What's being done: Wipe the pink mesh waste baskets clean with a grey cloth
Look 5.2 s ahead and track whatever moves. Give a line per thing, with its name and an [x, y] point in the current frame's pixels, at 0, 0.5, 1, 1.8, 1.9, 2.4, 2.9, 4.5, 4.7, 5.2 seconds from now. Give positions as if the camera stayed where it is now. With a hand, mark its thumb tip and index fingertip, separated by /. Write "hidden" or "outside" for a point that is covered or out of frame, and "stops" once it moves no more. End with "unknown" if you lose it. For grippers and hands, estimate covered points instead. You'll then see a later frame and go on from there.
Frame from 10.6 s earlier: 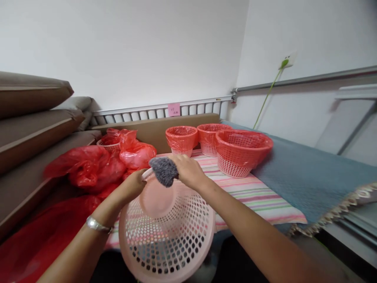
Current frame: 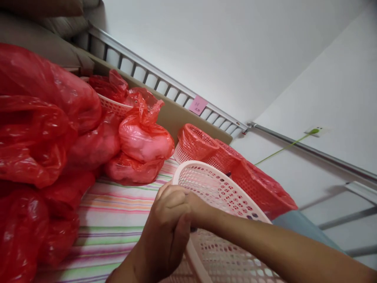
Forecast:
pink mesh waste basket: [221, 216] [238, 226] [229, 253] [196, 255] [200, 250] [200, 228] [199, 213] [209, 222] [205, 216] [202, 221]
grey cloth: hidden [174, 202] [172, 248] [172, 236] [172, 235] [175, 204] [171, 193] [175, 213] [175, 200] [164, 240]
left hand: [187, 212]/[190, 233] [197, 246]/[203, 256] outside/[179, 266] outside/[158, 278] outside/[164, 272] [164, 221]/[158, 208] [171, 228]/[167, 214] [168, 230]/[171, 226] [163, 222]/[165, 214] [163, 238]/[165, 231]

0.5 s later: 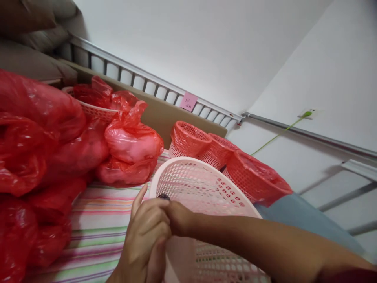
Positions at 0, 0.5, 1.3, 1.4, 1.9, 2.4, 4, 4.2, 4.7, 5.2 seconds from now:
pink mesh waste basket: [206, 212] [218, 242] [190, 246] [193, 242] [192, 220] [191, 207] [200, 214] [195, 208] [195, 214] [191, 207]
grey cloth: [164, 198] [161, 241] [165, 231] [165, 230] [170, 200] [165, 191] [171, 210] [171, 197] [161, 236] [171, 195]
left hand: [162, 234]/[173, 243] outside/[145, 253] outside/[153, 271] outside/[158, 265] [153, 217]/[151, 206] [162, 223]/[161, 211] [159, 226]/[164, 222] [154, 218]/[158, 211] [156, 234]/[160, 227] [155, 225]/[158, 221]
right hand: [161, 228]/[159, 221] [165, 248]/[159, 245] unknown

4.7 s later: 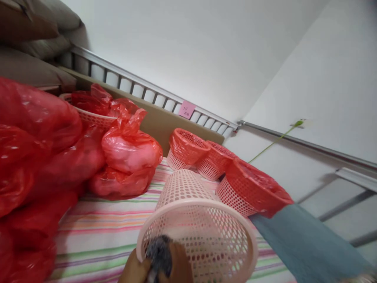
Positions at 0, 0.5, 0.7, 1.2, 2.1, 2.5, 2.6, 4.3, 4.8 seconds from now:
pink mesh waste basket: [196, 228] [192, 221] [199, 226] [198, 227] [200, 231] [202, 231] [199, 229] hidden [200, 229]
grey cloth: [159, 255] [169, 206] [173, 216] [165, 236] [161, 257] [173, 215] [171, 210] [161, 264] [173, 218]
left hand: [154, 253]/[158, 244] [153, 243]/[155, 237] [161, 253]/[160, 245] [159, 255]/[160, 247] [155, 249]/[160, 247] [155, 241]/[157, 246] [154, 239]/[156, 242] unknown
right hand: [166, 266]/[166, 239] [174, 198]/[175, 195] [173, 201]/[173, 196] [172, 246]/[170, 225] [167, 269]/[166, 239] [172, 198]/[175, 196] [172, 198]/[175, 195] [167, 277]/[164, 244] [172, 198]/[170, 196]

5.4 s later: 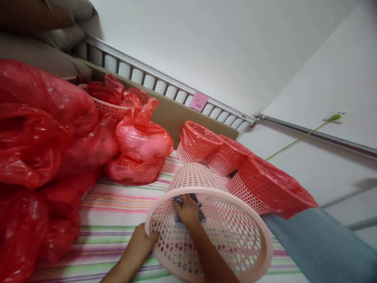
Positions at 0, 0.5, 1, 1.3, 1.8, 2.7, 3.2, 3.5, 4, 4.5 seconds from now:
grey cloth: [187, 208] [171, 239] [186, 205] [180, 208] [176, 216] [170, 243] [176, 202] [173, 215] [179, 210] [176, 207]
left hand: [158, 231]/[162, 233] [157, 229]/[162, 232] [158, 225]/[163, 227] [165, 223]/[170, 230] [162, 219]/[166, 220] [165, 226]/[168, 227] [160, 223]/[162, 221] [163, 227]/[166, 223] [164, 221]/[166, 230] [165, 230]/[166, 231]
right hand: [177, 201]/[181, 193] [174, 247]/[173, 228] [180, 192]/[182, 190] [178, 199]/[181, 194] [178, 218]/[178, 205] [174, 247]/[172, 227] [176, 191]/[177, 187] [175, 212]/[176, 203] [179, 201]/[181, 196] [177, 204]/[180, 197]

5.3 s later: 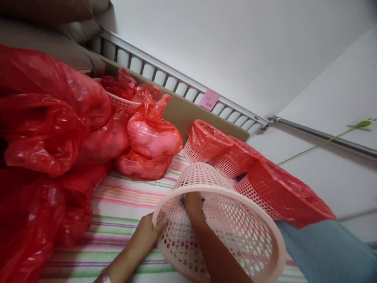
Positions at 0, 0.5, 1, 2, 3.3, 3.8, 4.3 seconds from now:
pink mesh waste basket: [216, 222] [217, 226] [219, 223] [220, 228] [218, 224] [217, 226] [215, 225]
grey cloth: [186, 202] [175, 240] [180, 227] [187, 207] [185, 204] [175, 246] [187, 195]
left hand: [170, 219]/[170, 223] [172, 223]/[170, 233] [171, 218]/[171, 224] [168, 219]/[169, 225] [173, 225]/[173, 236] [174, 228]/[173, 236] [166, 215]/[166, 226]
right hand: [186, 192]/[189, 190] [177, 241]/[180, 223] unknown

